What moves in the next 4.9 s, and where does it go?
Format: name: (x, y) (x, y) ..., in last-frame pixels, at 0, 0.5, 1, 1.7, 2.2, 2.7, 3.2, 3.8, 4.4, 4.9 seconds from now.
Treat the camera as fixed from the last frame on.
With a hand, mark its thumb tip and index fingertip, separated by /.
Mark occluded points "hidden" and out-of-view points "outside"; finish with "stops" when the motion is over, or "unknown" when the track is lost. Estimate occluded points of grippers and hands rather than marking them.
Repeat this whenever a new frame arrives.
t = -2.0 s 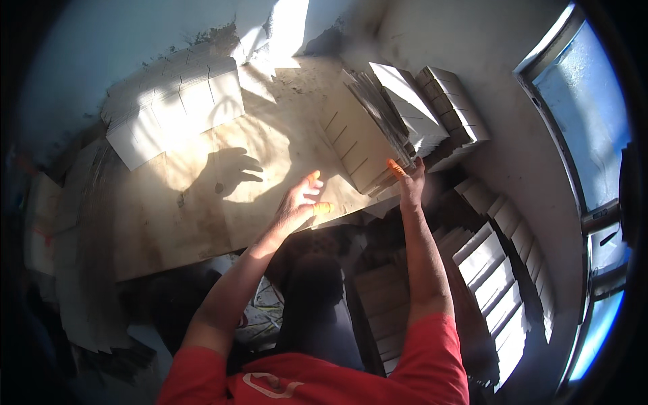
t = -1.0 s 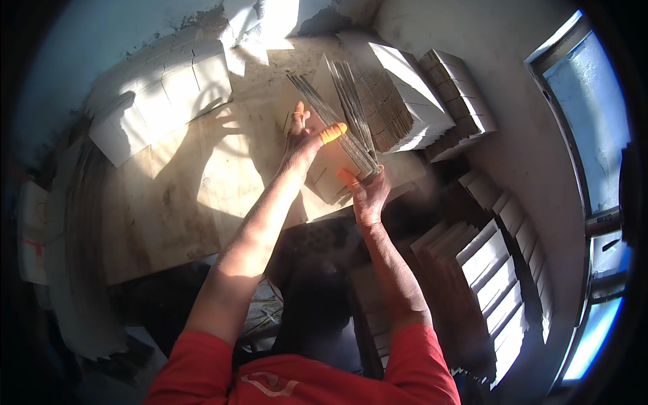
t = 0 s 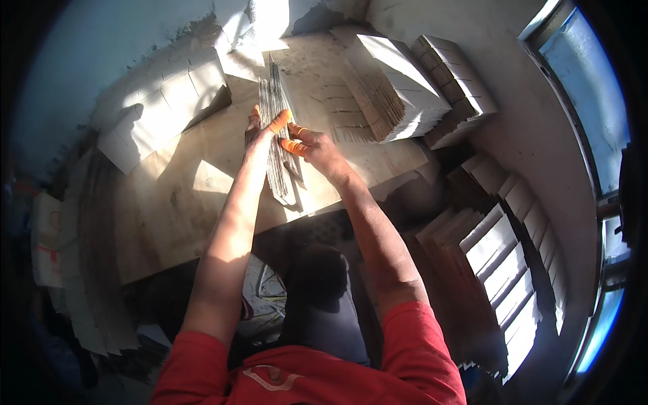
thin bundle of slotted cardboard dividers: (277, 132) (278, 136) (281, 136) (279, 135) (278, 137) (271, 135) (294, 141) (263, 140) (261, 141) (252, 145)
thick stack of slotted cardboard dividers: (390, 89) (390, 89) (390, 89) (390, 89) (378, 86) (358, 85) (304, 104) stops
small bunch of slotted cardboard dividers: hidden hidden hidden hidden hidden hidden hidden (380, 113) (376, 105) (371, 103)
left hand: (286, 117)/(261, 107) (294, 127)/(266, 104) (294, 127)/(263, 105) (295, 129)/(272, 107) (296, 128)/(272, 105) (287, 131)/(263, 107) (300, 123)/(264, 104) (278, 130)/(256, 107) (277, 134)/(255, 109) (268, 142)/(249, 115)
right hand: (284, 141)/(291, 125) (408, 138)/(395, 151) (412, 129)/(397, 146) (373, 84)/(410, 61) (377, 110)/(383, 74) (339, 120)/(335, 94) (379, 96)/(397, 84) (404, 122)/(400, 123) (405, 125)/(404, 126) (412, 122)/(409, 122)

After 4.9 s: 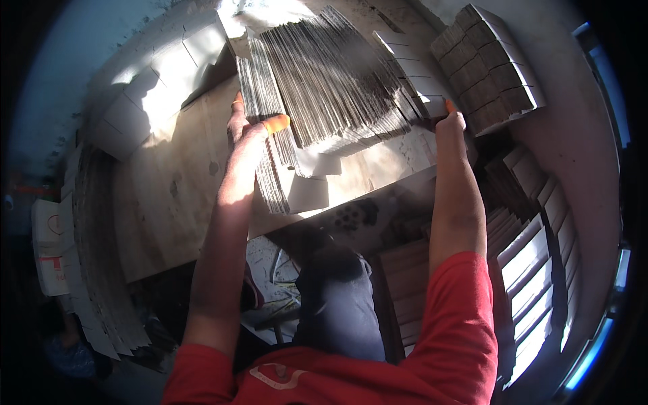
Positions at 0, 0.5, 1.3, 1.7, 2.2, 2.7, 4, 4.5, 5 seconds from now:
thin bundle of slotted cardboard dividers: (265, 124) (264, 118) (234, 117) (228, 120) (221, 124) (224, 125) stops
thick stack of slotted cardboard dividers: (334, 81) (343, 79) (324, 86) (313, 83) (291, 89) (277, 86) stops
small bunch of slotted cardboard dividers: (415, 76) (423, 78) (423, 78) (423, 78) (423, 78) (390, 67) (369, 54) stops
left hand: (286, 120)/(261, 86) (286, 112)/(259, 79) (252, 109)/(238, 68) (238, 116)/(231, 83) (233, 119)/(226, 84) (235, 121)/(233, 85) (236, 122)/(225, 86) stops
right hand: (454, 101)/(450, 101) (418, 94)/(424, 96) (368, 99)/(361, 94) (358, 97)/(357, 94) (420, 101)/(413, 105) (409, 93)/(400, 89) (404, 73)/(418, 87) (398, 66)/(414, 80) (401, 69)/(412, 83)

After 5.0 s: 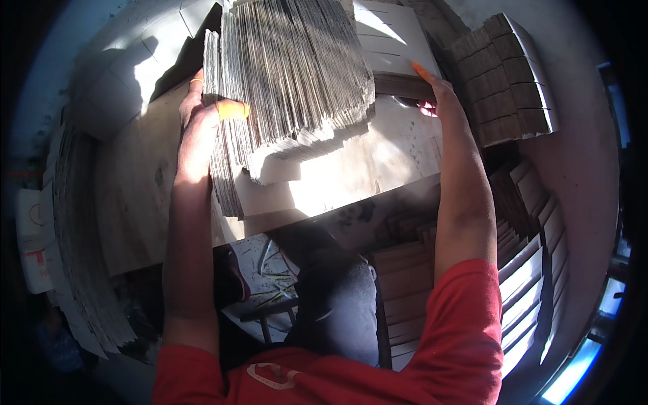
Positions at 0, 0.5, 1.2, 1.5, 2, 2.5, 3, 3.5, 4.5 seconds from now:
thin bundle of slotted cardboard dividers: (223, 113) (223, 113) (212, 113) (209, 118) (210, 122) (208, 122) (317, 94) (306, 92) (398, 111)
thick stack of slotted cardboard dividers: (299, 73) (297, 72) (293, 73) (290, 73) (289, 78) (291, 78) (381, 61) (370, 64) (452, 85)
small bunch of slotted cardboard dividers: (393, 46) (404, 37) (390, 89) (390, 89) (390, 89) (390, 89) (441, 92) (443, 94) (500, 103)
slotted cardboard sheet: hidden hidden hidden hidden (439, 85) (449, 46) (453, 75) (448, 78) hidden
left hand: (241, 105)/(227, 63) (242, 104)/(230, 63) (227, 115)/(216, 73) (224, 116)/(208, 76) (224, 115)/(209, 75) (220, 118)/(209, 77) (315, 79)/(288, 22) (262, 55)/(281, 52) (414, 164)/(379, 116)
right hand: (419, 67)/(426, 82) (421, 44)/(442, 43) (420, 80)/(438, 86) (391, 77)/(422, 81) (439, 99)/(462, 104) (471, 63)/(474, 54) (457, 88)/(457, 74) (461, 79)/(439, 66) (514, 90)/(522, 92)

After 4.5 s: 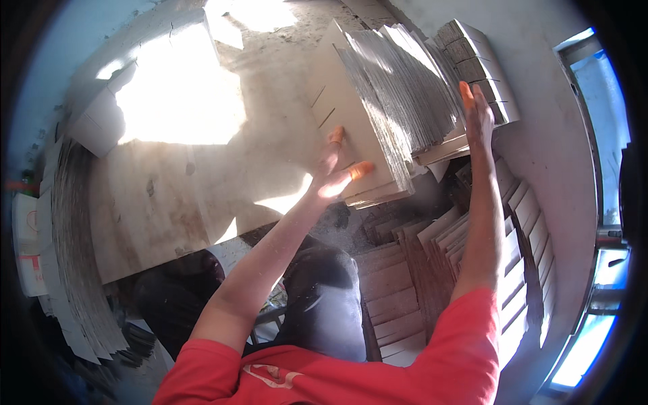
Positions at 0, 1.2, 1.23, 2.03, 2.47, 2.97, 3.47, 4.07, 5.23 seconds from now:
thin bundle of slotted cardboard dividers: (356, 122) (347, 120) (347, 119) (341, 115) stops
left hand: (372, 165)/(341, 127) (357, 181)/(333, 146) (356, 181)/(333, 146) (173, 295)/(155, 276) (205, 311)/(184, 286) (185, 343)/(166, 321) (172, 336)/(173, 311) (179, 326)/(177, 300) (114, 36)/(104, 25)
right hand: (463, 89)/(476, 90) (337, 88)/(370, 50) (336, 94)/(366, 56) (281, 264)/(300, 238) (247, 338)/(242, 317) (267, 317)/(256, 297) (305, 319)/(298, 287) (284, 299)/(275, 275) (144, 114)/(147, 119)

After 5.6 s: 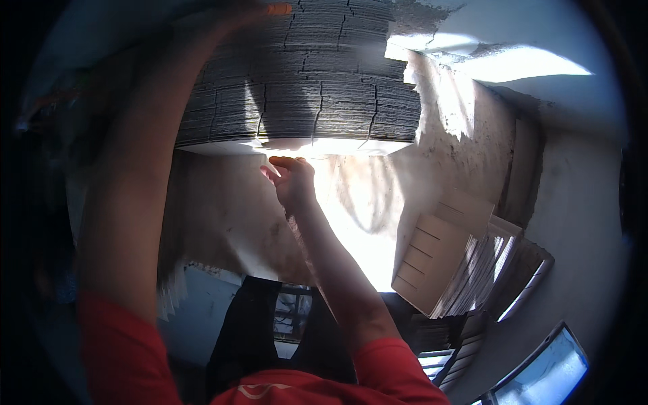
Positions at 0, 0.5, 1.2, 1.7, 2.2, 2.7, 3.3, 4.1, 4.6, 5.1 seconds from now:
large stack of long slotted cardboard strips: (299, 81) (303, 90) (317, 124) (333, 160) (326, 148) (320, 148) (306, 144) (322, 144) (317, 145) (323, 141)
left hand: (281, 12)/outside (283, 14)/outside (304, 59)/(306, 44) (329, 106)/(336, 65) (334, 95)/(323, 53) (339, 90)/(310, 62) (301, 75)/(299, 55) (298, 68)/(291, 56) (291, 65)/(286, 41) (320, 56)/(293, 23)
right hand: (285, 162)/(282, 157) (280, 153)/(283, 145) (306, 161)/(296, 155) (335, 188)/(320, 179) (270, 248)/(279, 223) (311, 280)/(282, 244) (238, 13)/(242, 13) (334, 46)/(325, 41) (325, 41)/(332, 47) (346, 33)/(346, 35)

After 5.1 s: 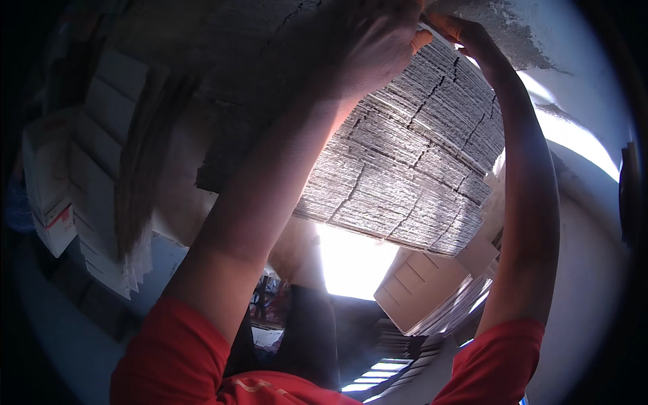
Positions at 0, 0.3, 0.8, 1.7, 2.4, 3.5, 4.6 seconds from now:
thin bundle of slotted cardboard dividers: (419, 290) (419, 290) (419, 290) (419, 290) (419, 290) (419, 290) (431, 273)
large stack of long slotted cardboard strips: (349, 122) (349, 131) (346, 219) stops
left hand: (431, 34)/outside (432, 20)/outside (268, 306)/(271, 298) (283, 338)/(306, 309) (237, 364)/(232, 369) (300, 312)/(316, 291) (304, 298)/(311, 287)
right hand: (441, 21)/(432, 21) (492, 91)/(513, 63) (315, 303)/(297, 304) (333, 312)/(311, 281) (264, 357)/(251, 351) (418, 305)/(421, 301) (437, 296)/(442, 301)

